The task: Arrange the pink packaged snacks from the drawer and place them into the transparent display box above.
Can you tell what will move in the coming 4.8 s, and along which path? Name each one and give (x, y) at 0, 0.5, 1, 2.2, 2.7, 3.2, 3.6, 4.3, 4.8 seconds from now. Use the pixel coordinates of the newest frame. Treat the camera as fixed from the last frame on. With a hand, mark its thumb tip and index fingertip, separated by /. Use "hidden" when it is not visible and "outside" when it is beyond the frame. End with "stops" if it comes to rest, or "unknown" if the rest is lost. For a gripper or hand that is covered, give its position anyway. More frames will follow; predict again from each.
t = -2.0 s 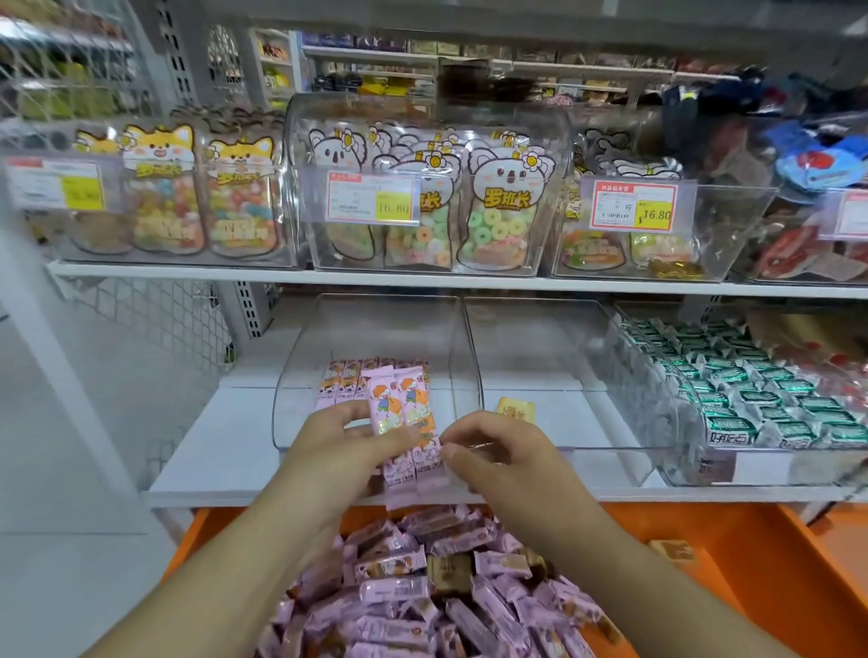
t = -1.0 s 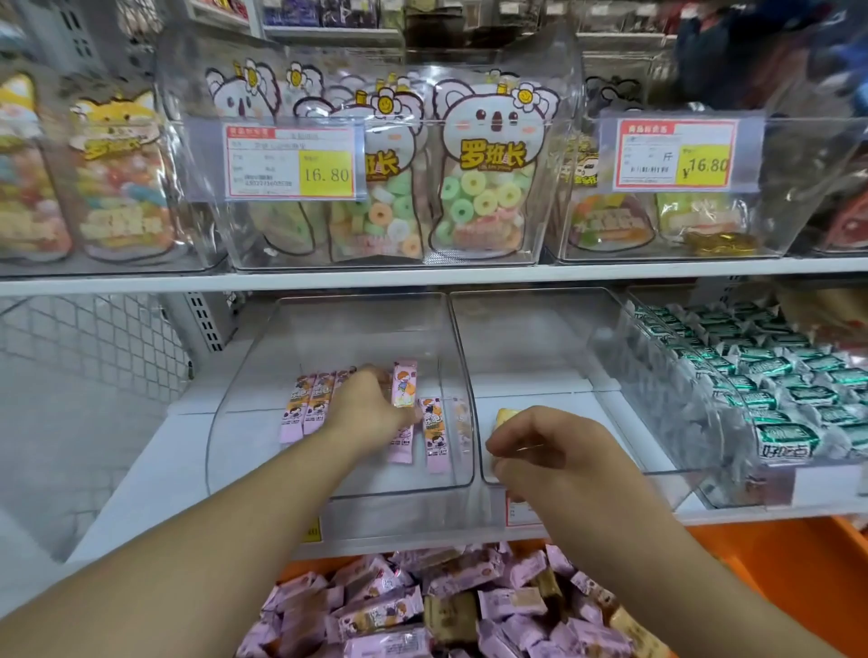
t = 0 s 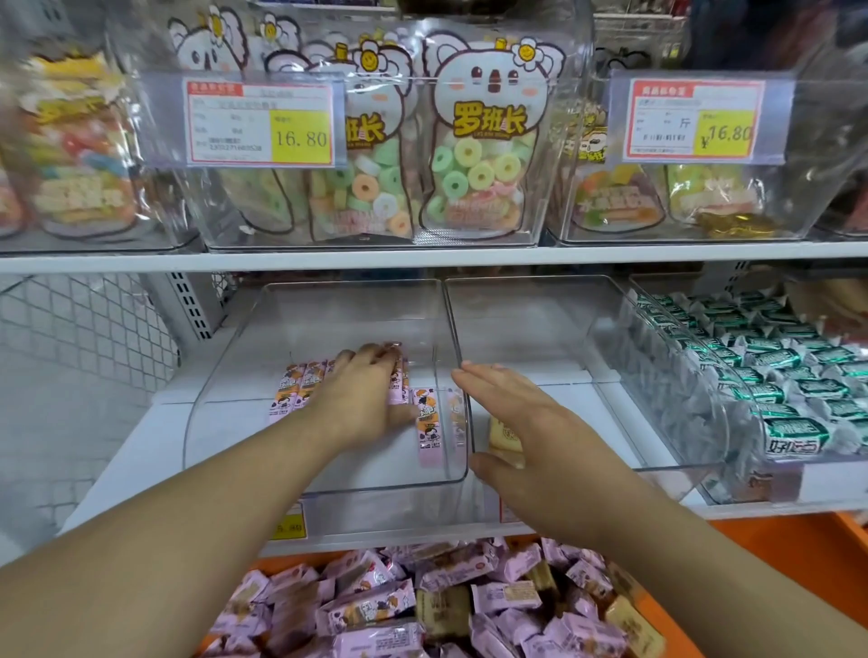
pair of pink snack packets: (414, 402) (417, 389) (418, 385) (425, 377) (421, 376) (410, 373) stops
pair of pink snack packets: hidden hidden hidden hidden hidden hidden hidden (426, 616) outside
left hand: (421, 408)/(401, 345) (429, 414)/(424, 366) (410, 415)/(414, 364) (427, 405)/(429, 360) (423, 409)/(425, 352) (408, 529)/(419, 463) outside/(399, 613) (383, 649)/(387, 627) outside
right hand: (469, 446)/(451, 359) (471, 446)/(448, 361) (471, 447)/(451, 361) (472, 449)/(450, 361) (472, 449)/(452, 363) (488, 598)/(465, 487) outside/(499, 616) (478, 618)/(459, 593) (538, 657)/(511, 590)

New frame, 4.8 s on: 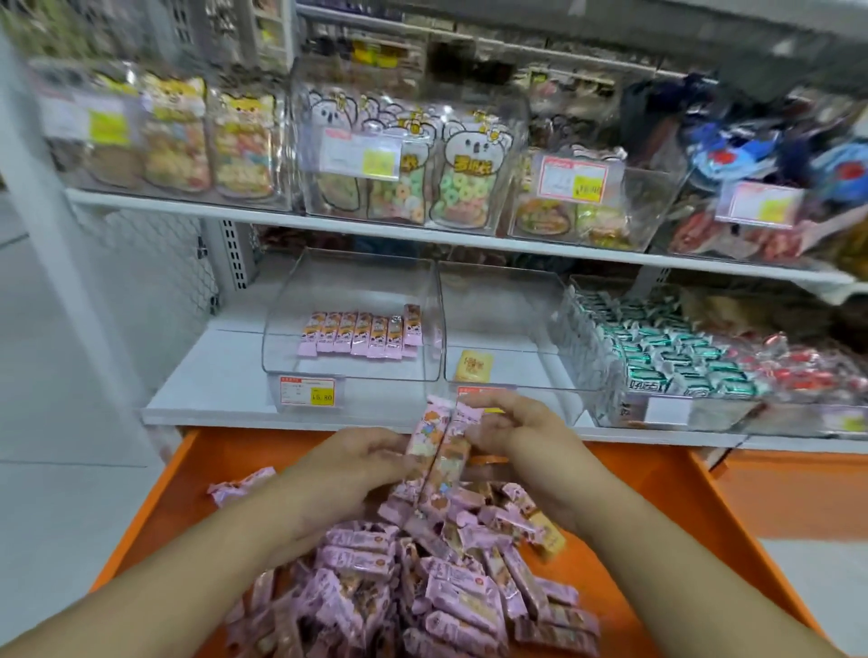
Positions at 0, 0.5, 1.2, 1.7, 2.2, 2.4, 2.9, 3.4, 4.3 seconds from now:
pair of pink snack packets: (437, 454) (396, 369) (375, 367) (352, 325) (309, 359) stops
left hand: (418, 465)/(425, 457) (386, 393)/(375, 391) (380, 408)/(371, 389) (305, 332)/(293, 303) (259, 358)/(262, 290) (265, 353)/(261, 288) (268, 355)/(263, 288) (273, 363)/(271, 307) (356, 583)/(374, 540)
right hand: (466, 434)/(457, 409) (440, 374)/(461, 380) (377, 360)/(396, 335) (346, 309)/(360, 287) (296, 359)/(310, 334) (305, 373)/(313, 327) (305, 377)/(306, 345) (328, 352)/(334, 326) (423, 581)/(427, 559)

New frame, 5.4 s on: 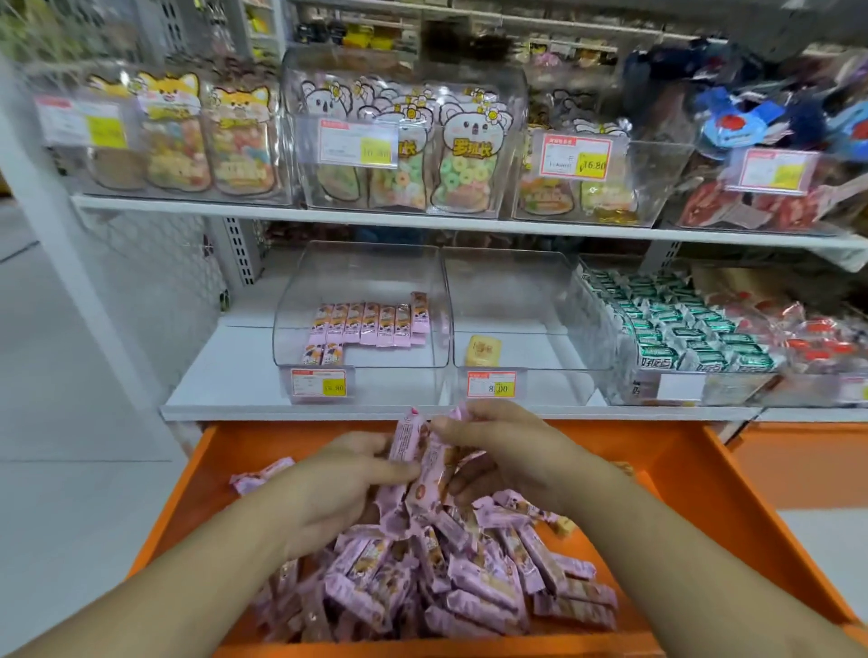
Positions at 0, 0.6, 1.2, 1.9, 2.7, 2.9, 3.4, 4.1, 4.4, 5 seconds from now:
pair of pink snack packets: (418, 468) (419, 429) (400, 407) (387, 358) (355, 353) (356, 355) stops
left hand: (417, 477)/(433, 460) (413, 428)/(417, 414) (395, 407)/(391, 394) (387, 393)/(380, 351) (276, 354)/(271, 282) (281, 353)/(272, 286) (282, 350)/(269, 286) (289, 372)/(286, 323) (333, 453)/(325, 424) (385, 532)/(393, 490)
right hand: (432, 430)/(442, 441) (430, 410)/(437, 408) (417, 413)/(433, 418) (374, 347)/(377, 321) (343, 341)/(344, 326) (348, 360)/(351, 331) (353, 373)/(344, 338) (349, 368)/(354, 328) (405, 467)/(405, 431) (440, 484)/(449, 457)

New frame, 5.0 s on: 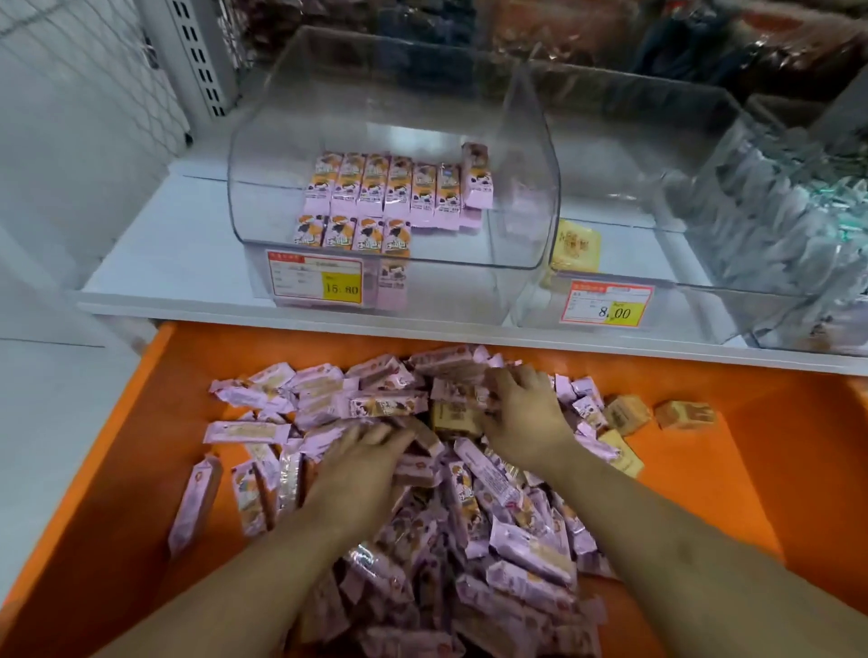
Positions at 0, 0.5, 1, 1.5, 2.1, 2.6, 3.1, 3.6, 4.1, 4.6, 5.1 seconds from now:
pair of pink snack packets: hidden (447, 415) (554, 406) (522, 372) (454, 226) (452, 222) (440, 245) stops
left hand: (408, 478)/(419, 425) (417, 441)/(393, 411) (528, 367)/(519, 381) (529, 407)/(496, 346) (472, 221)/(464, 101) (467, 221)/(480, 159) (457, 240)/(455, 192) (462, 261)/(465, 218) (453, 218)/(450, 194) (461, 415)/(468, 377) (407, 470)/(406, 425)
right hand: (482, 421)/(494, 386) (478, 433)/(491, 413) (583, 394)/(554, 352) (518, 320)/(504, 283) (544, 166)/(538, 113) (561, 194)/(558, 135) (555, 205)/(555, 141) (553, 208)/(556, 141) (560, 219)/(573, 138) (543, 420)/(540, 369) (480, 491)/(493, 473)

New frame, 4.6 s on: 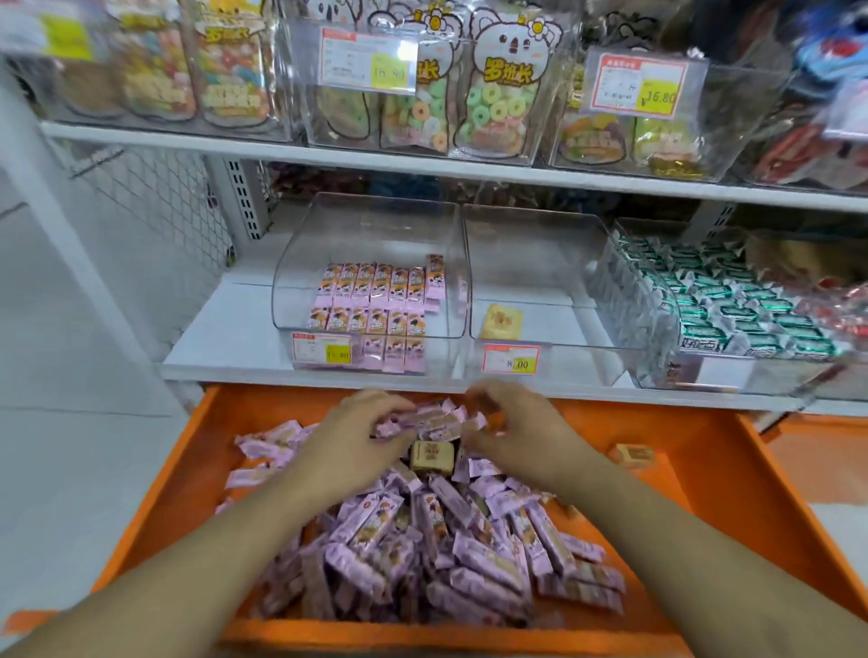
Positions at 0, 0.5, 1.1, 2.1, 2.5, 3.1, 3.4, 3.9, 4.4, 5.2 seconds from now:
pink snack packet: hidden (446, 491) (434, 439) (412, 345) (417, 347) (436, 315) (433, 325) stops
left hand: (413, 431)/(418, 408) (387, 495)/(387, 461) (413, 418)/(408, 428) (401, 343)/(402, 321) (431, 344)/(427, 287) (442, 321)/(436, 289) (436, 329)/(428, 298) (437, 342)/(445, 311) (436, 315)/(443, 303) (403, 461)/(397, 424)
right hand: (463, 432)/(465, 401) (445, 510)/(456, 498) (440, 455)/(438, 423) (444, 326)/(444, 309) (424, 302)/(421, 281) (475, 292)/(465, 260) (471, 295)/(462, 261) (472, 297)/(462, 263) (481, 315)/(474, 277) (532, 490)/(516, 467)

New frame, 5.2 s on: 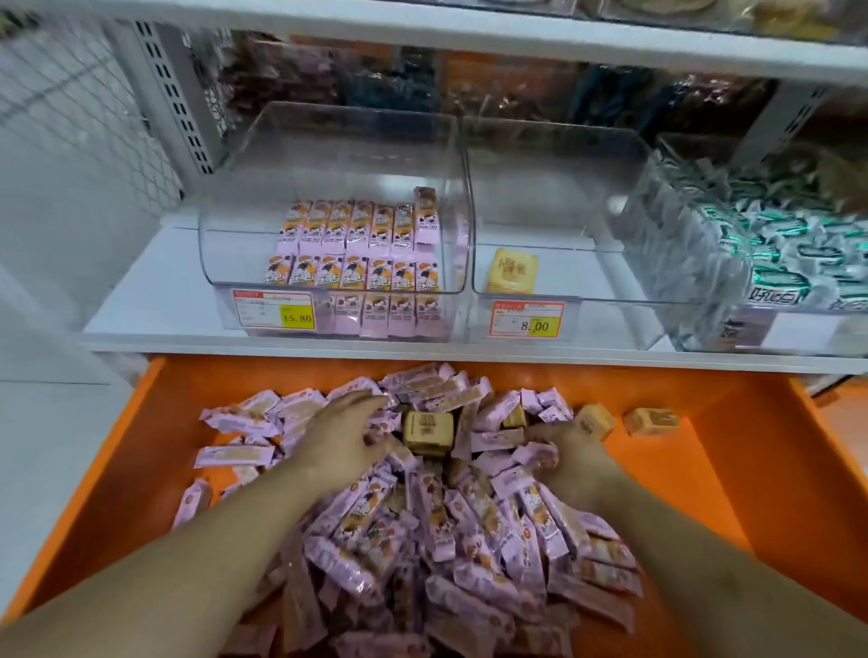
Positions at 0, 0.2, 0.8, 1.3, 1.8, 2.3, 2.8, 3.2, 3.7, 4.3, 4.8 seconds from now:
pair of pink snack packets: hidden hidden (435, 428) (423, 434) (412, 327) (377, 290) (363, 293) (378, 204) (390, 229) (381, 226) (392, 224)
left hand: (393, 441)/(386, 397) (375, 445)/(375, 408) (382, 421)/(369, 414) (419, 380)/(409, 366) (403, 307)/(366, 272) (365, 287)/(339, 269) (398, 233)/(350, 207) (405, 165)/(378, 150) (397, 197)/(357, 192) (356, 258)/(364, 202) (404, 253)/(401, 197)
right hand: (545, 471)/(527, 442) (553, 473)/(529, 447) (487, 429)/(500, 433) (448, 354)/(454, 347) (499, 243)/(471, 231) (414, 306)/(429, 289) (382, 322)/(410, 290) (471, 219)/(476, 195) (466, 231)/(469, 207) (463, 245)/(468, 217) (468, 256)/(464, 180)

